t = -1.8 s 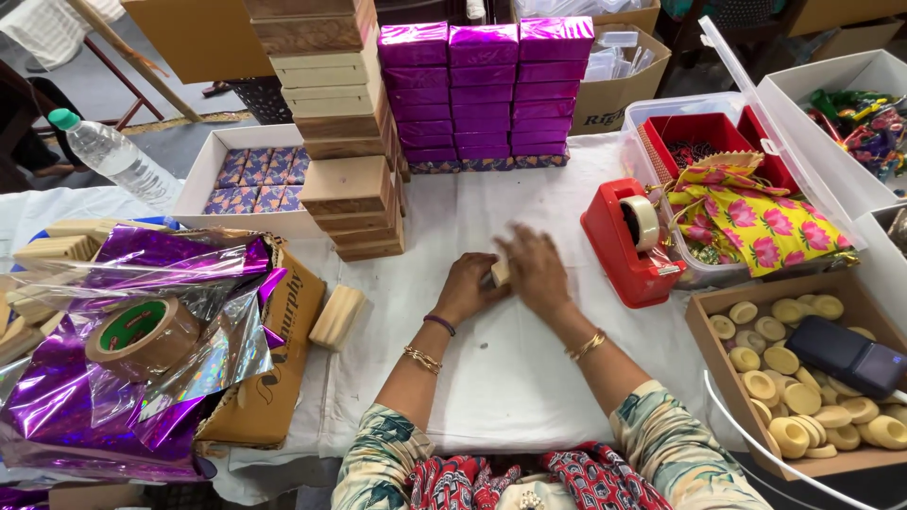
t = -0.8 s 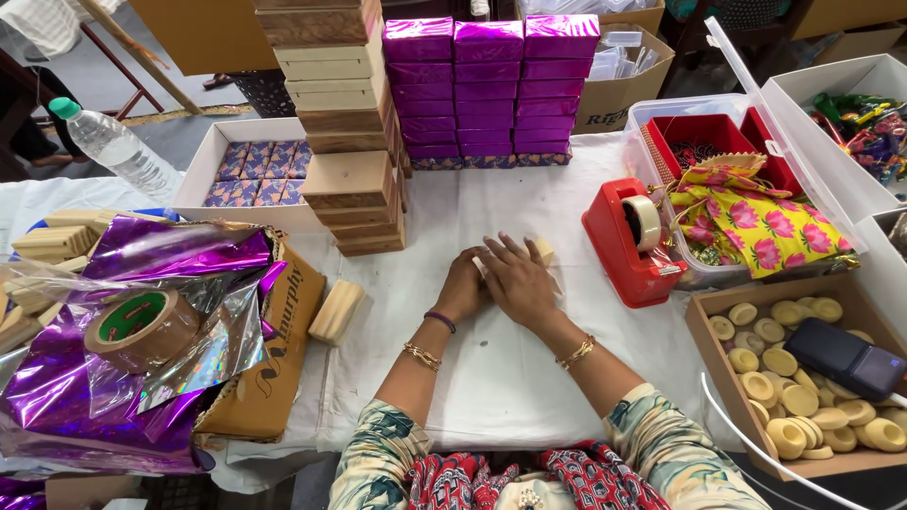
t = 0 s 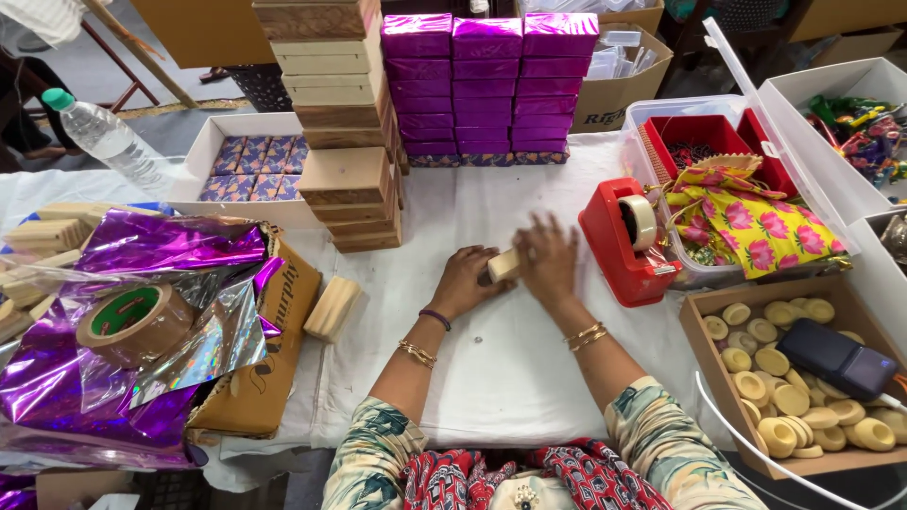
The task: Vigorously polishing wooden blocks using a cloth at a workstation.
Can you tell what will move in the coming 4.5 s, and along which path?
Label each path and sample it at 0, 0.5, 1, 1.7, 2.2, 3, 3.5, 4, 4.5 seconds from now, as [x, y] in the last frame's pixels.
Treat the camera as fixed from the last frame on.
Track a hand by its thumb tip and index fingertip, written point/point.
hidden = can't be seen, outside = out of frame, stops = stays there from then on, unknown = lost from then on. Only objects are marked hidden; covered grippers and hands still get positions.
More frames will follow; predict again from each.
small off-white cloth: hidden hidden [504, 246] [479, 265] [482, 264] [487, 263] stops
right hand: [518, 244]/[518, 233] [513, 244]/[512, 233] [509, 250]/[508, 239] [488, 267]/[480, 249] [489, 267]/[482, 250] [506, 247]/[505, 239] [498, 254]/[494, 250] stops

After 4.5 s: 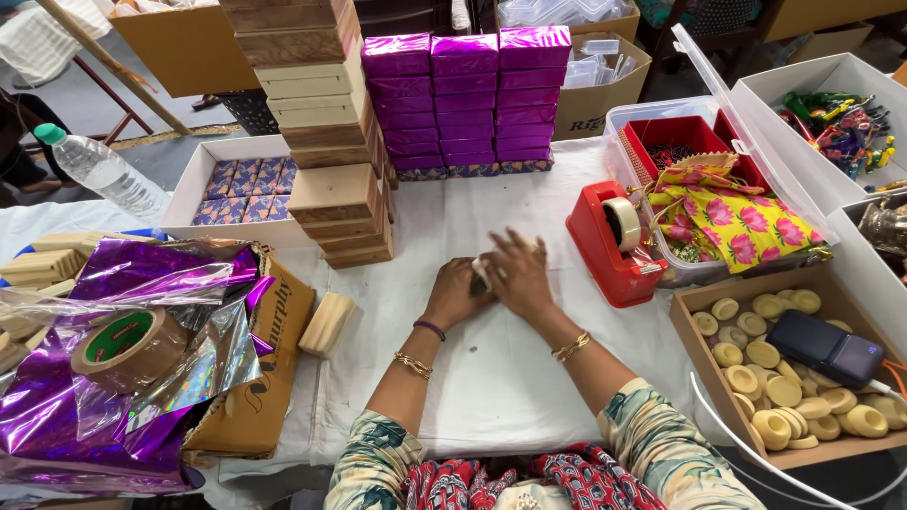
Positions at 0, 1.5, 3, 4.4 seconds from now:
small off-white cloth: [480, 269] [510, 247] hidden [512, 248]
right hand: [487, 263]/[483, 257] [512, 248]/[508, 237] [503, 253]/[498, 237] [511, 246]/[506, 233]

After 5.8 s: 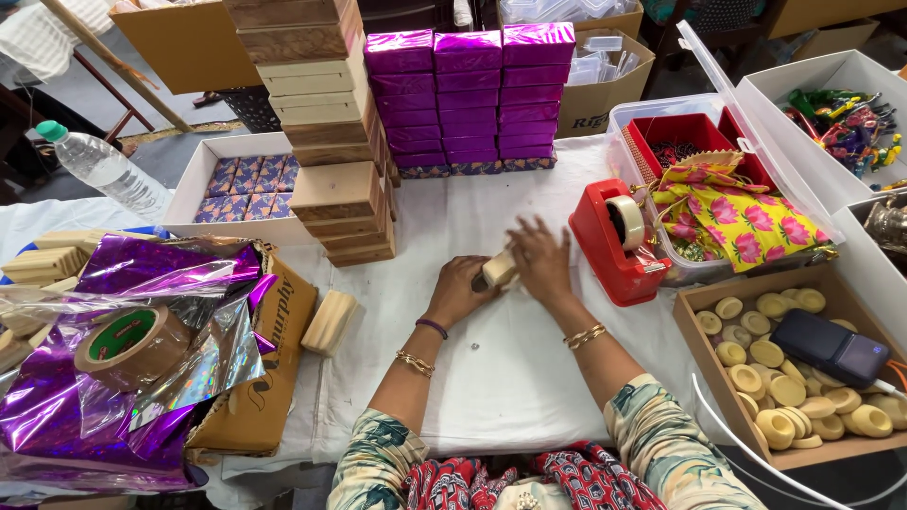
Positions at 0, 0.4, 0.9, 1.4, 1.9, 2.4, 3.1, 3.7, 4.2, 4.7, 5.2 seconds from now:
small off-white cloth: hidden [483, 274] [484, 271] [477, 268] [479, 269] [481, 266] [518, 245] [513, 244] [514, 245] [519, 243] [511, 260]
right hand: [512, 246]/[507, 232] [487, 266]/[477, 251] [487, 264]/[478, 254] [478, 266]/[474, 255] [479, 265]/[476, 256] [481, 266]/[482, 257] [508, 242]/[508, 236] [508, 241]/[506, 235] [510, 241]/[506, 234] [515, 236]/[512, 232] [508, 241]/[503, 233]

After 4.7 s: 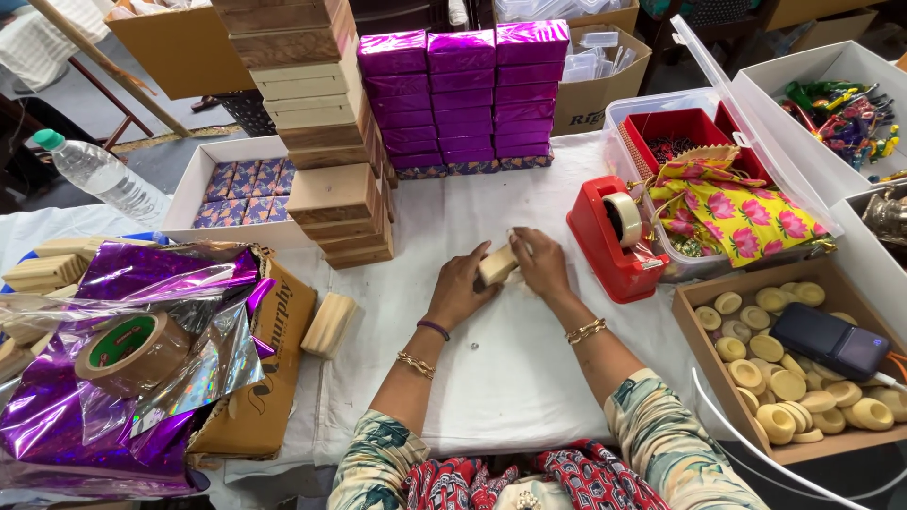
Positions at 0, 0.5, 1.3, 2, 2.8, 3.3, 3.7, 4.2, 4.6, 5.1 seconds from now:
pale wooden block: [502, 262] [499, 269] [490, 284] [476, 270] [506, 290] [500, 293] [479, 277] [493, 291] [501, 292] [483, 292]
small off-white cloth: [517, 244] [509, 260] [488, 258] [461, 288] [498, 254] [487, 267] [467, 268] [484, 259] [489, 254] [470, 262]
left hand: [500, 287]/[489, 247] [508, 290]/[500, 268] [480, 261]/[497, 250] [461, 255]/[494, 251] [497, 268]/[508, 257] [495, 261]/[501, 253] [478, 262]/[491, 252] [488, 265]/[502, 259] [490, 265]/[502, 266] [478, 259]/[495, 254]
right hand: [513, 237]/[510, 233] [506, 242]/[500, 234] [497, 252]/[488, 225] [468, 287]/[449, 262] [506, 248]/[490, 227] [496, 259]/[482, 236] [476, 280]/[463, 253] [493, 264]/[481, 238] [497, 254]/[483, 236] [479, 276]/[468, 249]

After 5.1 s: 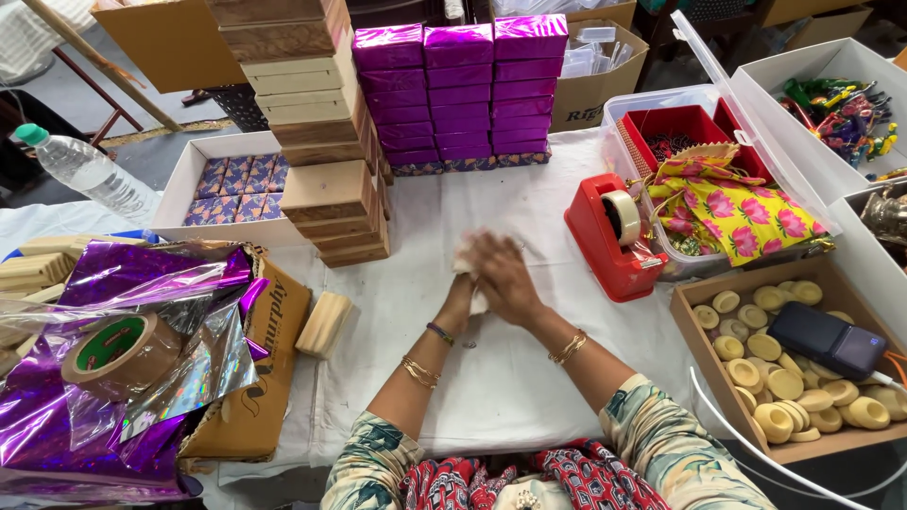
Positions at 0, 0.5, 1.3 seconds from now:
pale wooden block: [479, 290] [460, 257] [518, 282]
small off-white cloth: [466, 261] [458, 254] [528, 226]
left hand: [474, 257]/[491, 253] [453, 246]/[467, 239] [520, 278]/[507, 245]
right hand: [476, 274]/[465, 247] [468, 282]/[455, 248] [543, 221]/[530, 215]

